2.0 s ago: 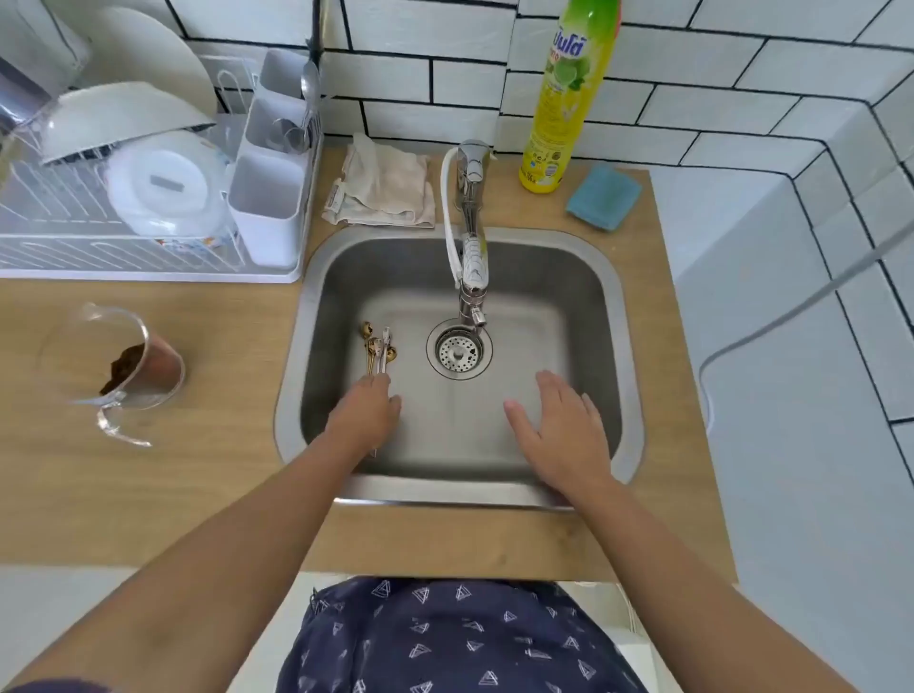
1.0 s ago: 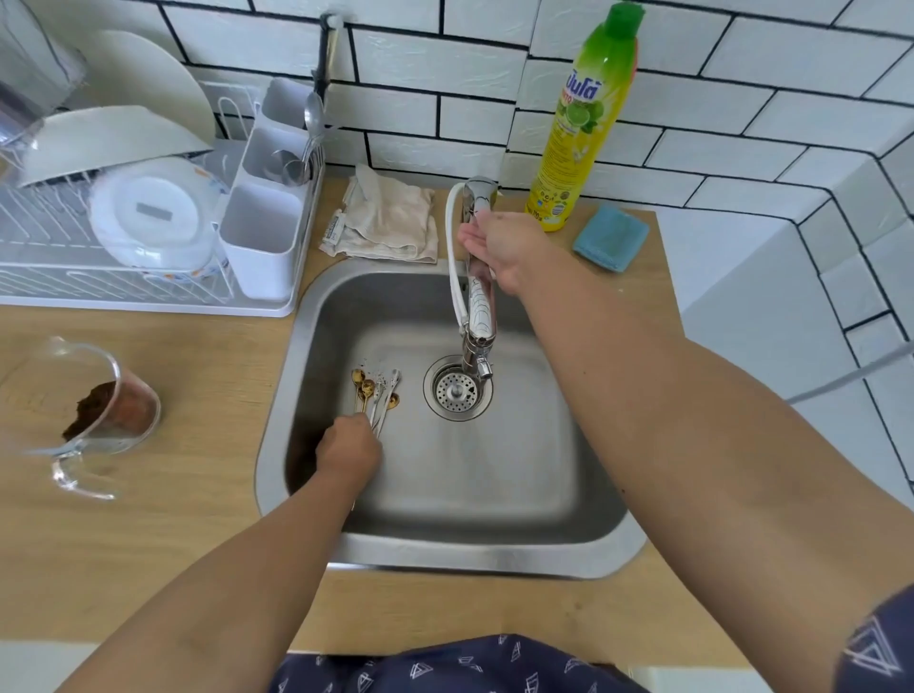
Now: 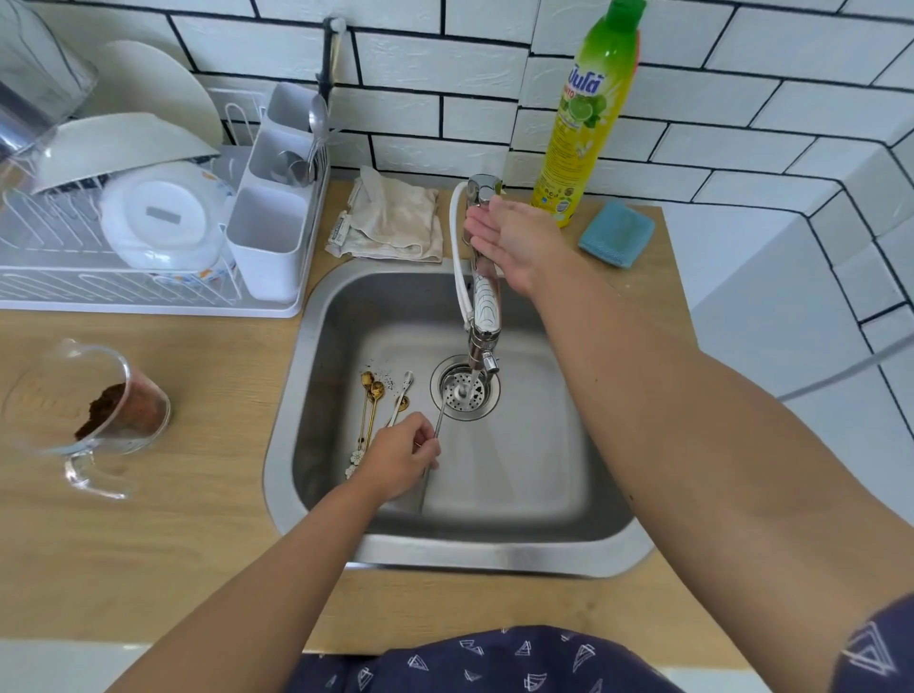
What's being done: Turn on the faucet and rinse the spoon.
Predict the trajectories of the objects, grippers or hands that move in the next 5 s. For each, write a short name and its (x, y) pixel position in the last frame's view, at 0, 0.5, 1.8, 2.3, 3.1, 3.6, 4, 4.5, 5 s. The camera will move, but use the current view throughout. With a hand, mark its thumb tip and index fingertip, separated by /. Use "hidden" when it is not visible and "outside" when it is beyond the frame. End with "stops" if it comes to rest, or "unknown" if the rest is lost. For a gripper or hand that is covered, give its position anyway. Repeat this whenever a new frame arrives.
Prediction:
left hand: (434, 443)/(434, 446) (427, 445)/(431, 446) (432, 434)/(433, 456) (432, 435)/(428, 459) (429, 436)/(424, 465) (431, 431)/(427, 470) (433, 429)/(426, 476) (442, 425)/(433, 466) (446, 428)/(448, 448)
right hand: (489, 204)/(480, 210) (465, 403)/(474, 389) (455, 406)/(451, 401) (463, 397)/(452, 397) (461, 403)/(451, 399) (451, 413)/(448, 406) (457, 405)/(450, 401) (465, 402)/(462, 406) (475, 401)/(464, 399)

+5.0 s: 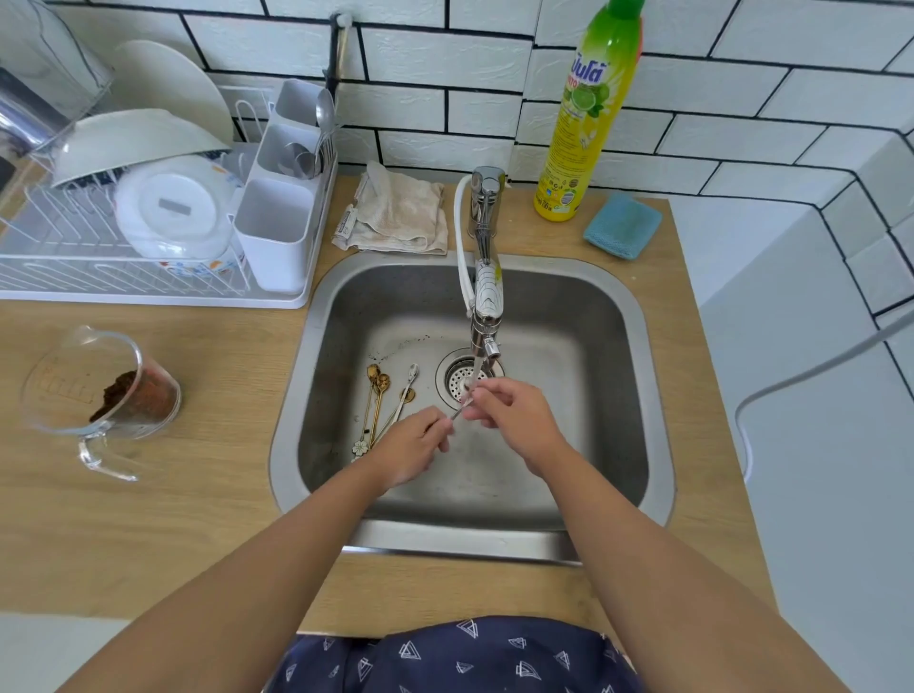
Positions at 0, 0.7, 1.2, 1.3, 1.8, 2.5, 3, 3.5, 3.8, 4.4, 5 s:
long silver spoon: (444, 424) (483, 391) (493, 385) (502, 377) (515, 373) (503, 377) (436, 423) stops
left hand: (450, 419)/(452, 438) (487, 383)/(491, 404) (496, 377)/(495, 403) (485, 380)/(484, 406) (485, 391)/(477, 372) (488, 380)/(482, 401) (438, 419)/(433, 443) (438, 425)/(428, 450) stops
right hand: (479, 392)/(468, 390) (506, 370)/(499, 367) (526, 360)/(519, 358) (544, 352)/(537, 349) (564, 353)/(558, 345) (527, 349)/(527, 362) (468, 385)/(457, 382) (476, 400)/(462, 393) (471, 390)/(457, 386) (455, 397)/(453, 395) (465, 396)/(455, 402)

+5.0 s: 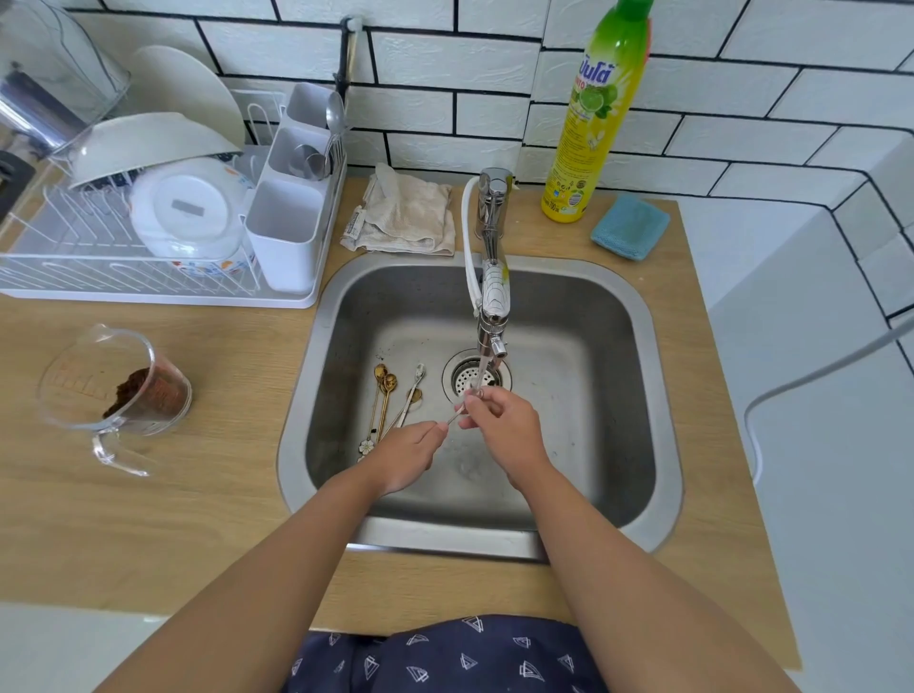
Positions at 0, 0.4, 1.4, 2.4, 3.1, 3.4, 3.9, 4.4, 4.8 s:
long silver spoon: (441, 427) (433, 427) (438, 424) (486, 388) (505, 376) (512, 372) (506, 373) (505, 368) (445, 419)
left hand: (445, 419)/(437, 453) (441, 410)/(433, 440) (446, 413)/(433, 446) (494, 375)/(489, 403) (485, 384)/(477, 416) (489, 384)/(475, 414) (513, 365)/(499, 400) (498, 368)/(484, 399) (463, 382)/(424, 431)
right hand: (471, 396)/(461, 402) (466, 389)/(459, 374) (470, 377)/(456, 384) (507, 359)/(499, 366) (547, 340)/(534, 347) (557, 335)/(547, 342) (512, 352)/(525, 369) (528, 339)/(534, 362) (484, 382)/(489, 373)

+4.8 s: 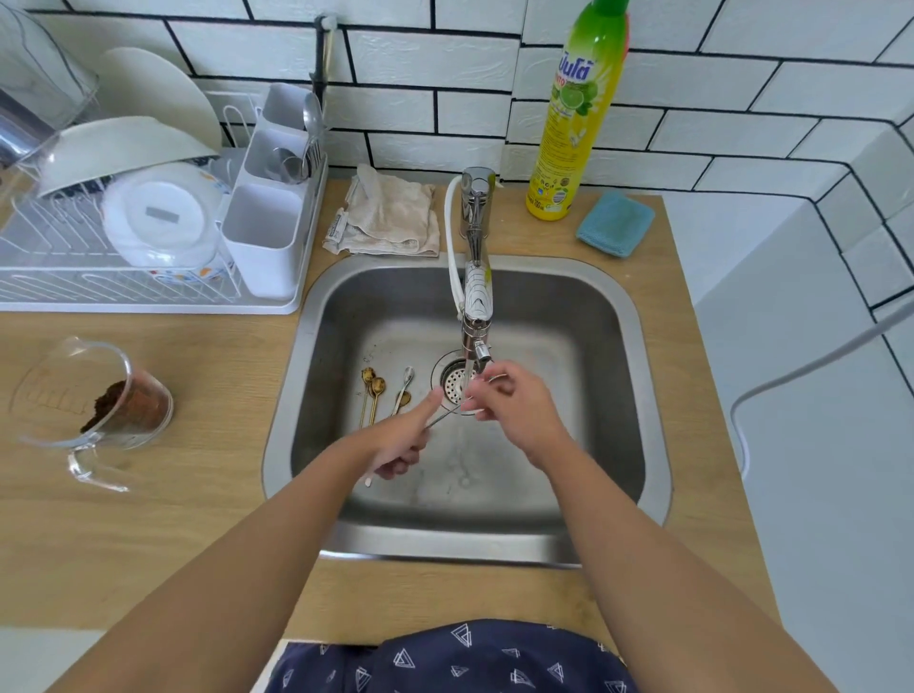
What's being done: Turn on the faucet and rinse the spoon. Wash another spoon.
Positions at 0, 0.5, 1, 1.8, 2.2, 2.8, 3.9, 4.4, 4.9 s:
long silver spoon: (433, 423) (409, 425) (416, 426) (496, 392) (515, 404) (521, 401) (490, 414) (495, 409) (488, 416)
long silver spoon: (397, 403) (397, 403) (397, 403) (397, 403) (395, 404) (416, 432) (419, 458) (421, 456) (417, 450)
left hand: (449, 385)/(412, 435) (421, 410)/(374, 452) (422, 423)/(409, 455) (475, 438)/(479, 450) (383, 425)/(385, 412) (405, 439)/(406, 439) (424, 454)/(427, 456) (427, 453)/(431, 454) (419, 451)/(423, 455)
right hand: (472, 384)/(477, 374) (454, 380)/(445, 390) (473, 365)/(461, 386) (495, 363)/(482, 368) (517, 365)/(500, 375) (507, 364)/(499, 373) (460, 384)/(454, 388) (459, 389)/(453, 397) (464, 383)/(450, 375)

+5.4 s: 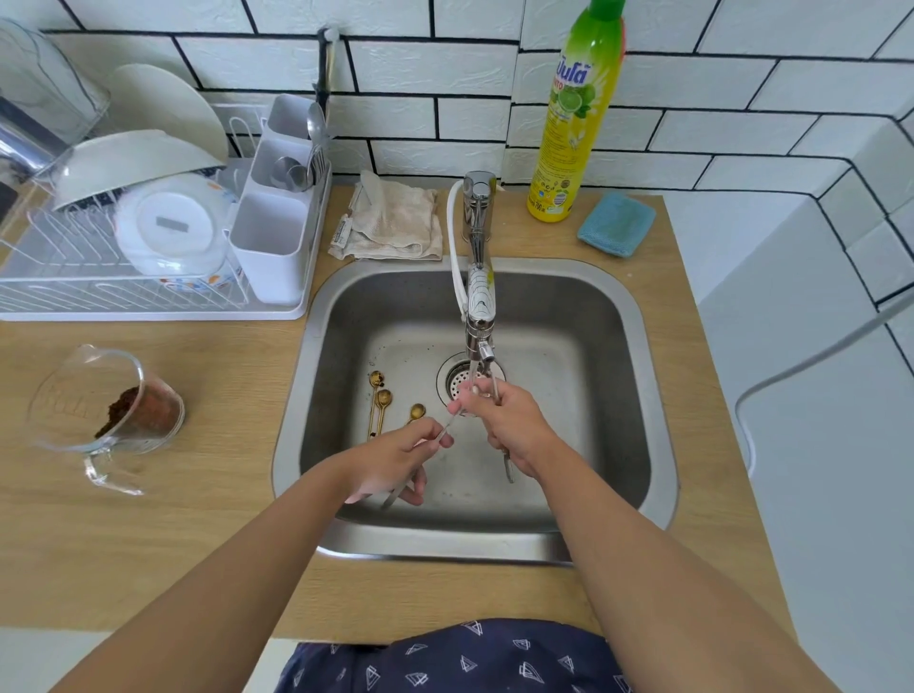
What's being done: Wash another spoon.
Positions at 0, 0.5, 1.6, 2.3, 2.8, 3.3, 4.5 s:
long silver spoon: (500, 414) (500, 402) (494, 405) (566, 358) (579, 354) (572, 352) (550, 373)
long silver spoon: (427, 450) (427, 450) (432, 432) (499, 379) (502, 375) (499, 374) (492, 382)
left hand: (443, 441)/(454, 448) (449, 435)/(451, 445) (432, 429)/(439, 446) (476, 393)/(475, 415) (454, 395)/(458, 418) (460, 390)/(458, 416) (502, 374)/(497, 399)
right hand: (463, 388)/(459, 390) (473, 373)/(463, 385) (463, 385)/(456, 400) (537, 337)/(523, 346) (554, 331)/(539, 336) (550, 331)/(536, 341) (513, 344)/(520, 364)

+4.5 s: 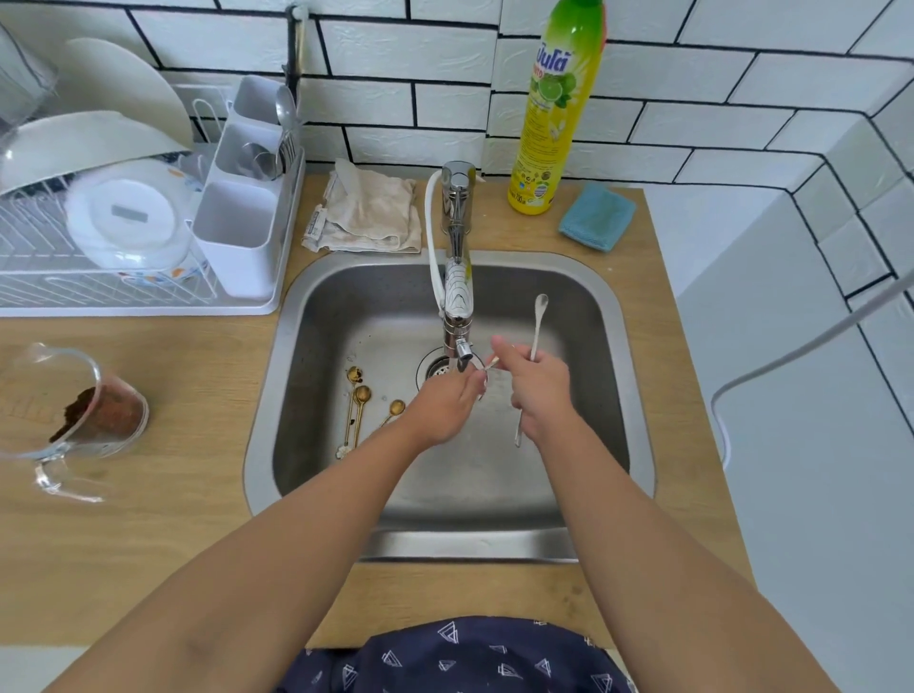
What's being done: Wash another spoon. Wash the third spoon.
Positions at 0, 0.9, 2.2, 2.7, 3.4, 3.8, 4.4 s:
long silver spoon: (530, 369) (476, 418) (573, 356) (501, 373) (522, 386) (519, 387) (497, 397)
long silver spoon: (471, 379) (403, 431) (505, 361) (495, 382) (529, 388) (526, 388) (501, 400)
small gold flower-handled spoon: (386, 421) (386, 421) (386, 421) (386, 421) (370, 430) (393, 407) (429, 427)
left hand: (482, 370)/(477, 395) (409, 418)/(380, 464) (456, 390)/(461, 383) (464, 423)/(461, 416) (368, 427)/(369, 424) (398, 403)/(407, 406) (439, 419)/(443, 424)
right hand: (493, 339)/(499, 360) (438, 385)/(429, 394) (561, 315)/(547, 329) (495, 352)/(472, 369) (512, 360)/(515, 378) (509, 360)/(506, 370) (468, 379)/(465, 377)

